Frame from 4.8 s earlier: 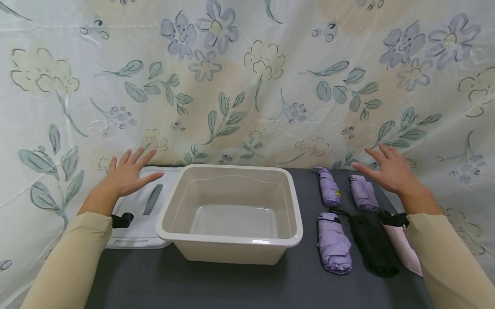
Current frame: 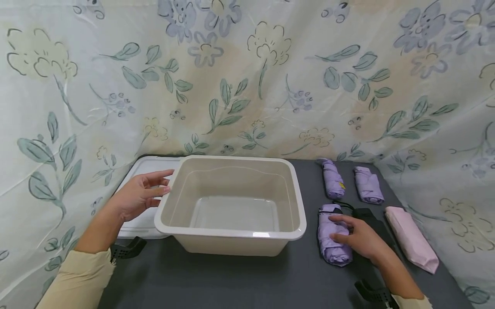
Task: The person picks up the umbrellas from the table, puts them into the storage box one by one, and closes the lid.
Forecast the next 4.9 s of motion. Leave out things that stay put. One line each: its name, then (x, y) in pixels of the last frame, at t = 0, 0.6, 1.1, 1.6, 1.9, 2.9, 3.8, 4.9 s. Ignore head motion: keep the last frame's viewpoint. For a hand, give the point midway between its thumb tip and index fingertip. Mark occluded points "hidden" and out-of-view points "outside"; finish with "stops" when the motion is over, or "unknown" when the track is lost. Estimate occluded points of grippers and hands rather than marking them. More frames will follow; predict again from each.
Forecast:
lilac folded umbrella with black band: (334, 235) (332, 234) (330, 233) (329, 230) (328, 222) (325, 201) (313, 178) (266, 184)
right hand: (331, 229) (329, 223) (327, 225) (326, 223) (326, 215) (325, 191) (315, 169) (265, 174)

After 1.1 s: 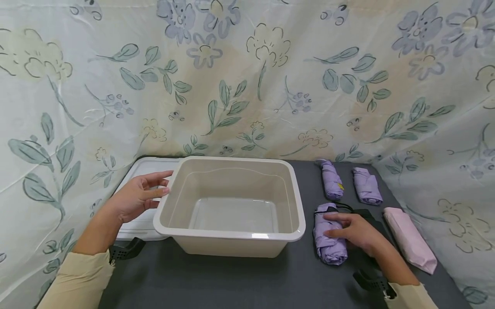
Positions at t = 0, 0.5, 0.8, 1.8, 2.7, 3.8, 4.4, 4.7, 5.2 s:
lilac folded umbrella with black band: (329, 234) (328, 231) (327, 223) (325, 202) (313, 179) (266, 185) (234, 193) (225, 193) (217, 202)
right hand: (326, 226) (325, 224) (325, 216) (324, 192) (314, 170) (265, 175) (232, 180) (224, 183) (213, 193)

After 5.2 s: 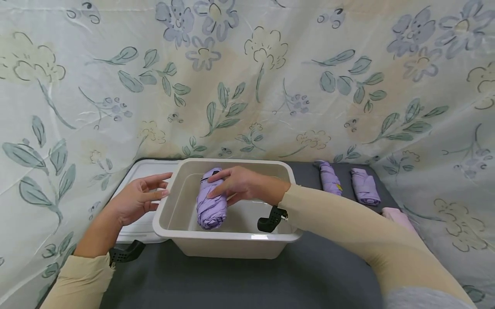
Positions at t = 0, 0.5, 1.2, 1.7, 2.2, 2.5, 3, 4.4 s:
lilac folded umbrella with black band: (212, 199) (207, 207) (204, 211) (201, 213) stops
right hand: (209, 190) (203, 202) (199, 209) (197, 213) (199, 216) (200, 212) (198, 214) (217, 183)

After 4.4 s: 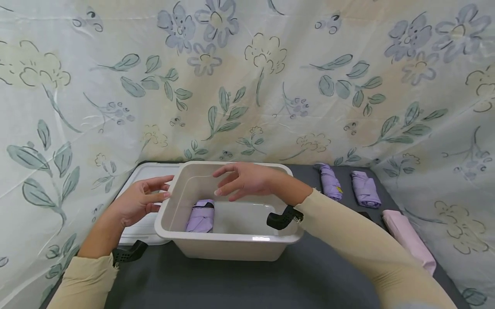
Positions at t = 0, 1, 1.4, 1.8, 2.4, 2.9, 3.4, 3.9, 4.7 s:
right hand: (216, 185) (298, 175) (327, 178) (348, 186) (365, 205) (375, 212) (374, 222) (371, 227) (368, 229)

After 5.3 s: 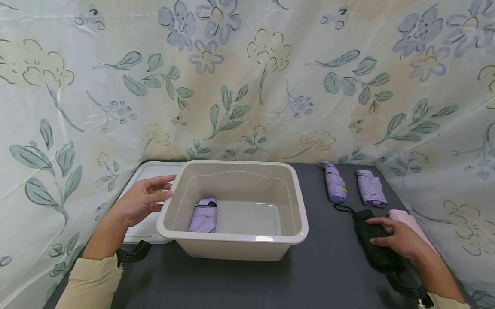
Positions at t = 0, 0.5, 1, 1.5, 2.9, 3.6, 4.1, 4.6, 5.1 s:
black folded umbrella: (378, 241) (378, 241) (374, 240) (368, 236) (337, 208) (325, 189) (307, 185) (289, 181) (271, 180)
right hand: (371, 231) (371, 236) (367, 234) (361, 229) (334, 195) (324, 176) (304, 172) (287, 169) (270, 168)

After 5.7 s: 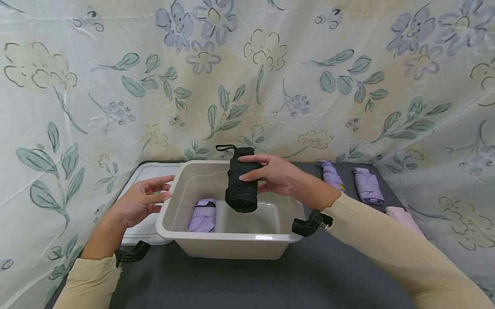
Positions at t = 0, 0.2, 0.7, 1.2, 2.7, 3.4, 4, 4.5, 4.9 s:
black folded umbrella: (243, 180) (234, 184) (223, 195) (217, 208) (213, 216) (216, 217) (217, 217) (222, 219) (225, 218)
right hand: (241, 169) (232, 173) (219, 186) (211, 199) (206, 210) (206, 210) (205, 208) (208, 205) (214, 196)

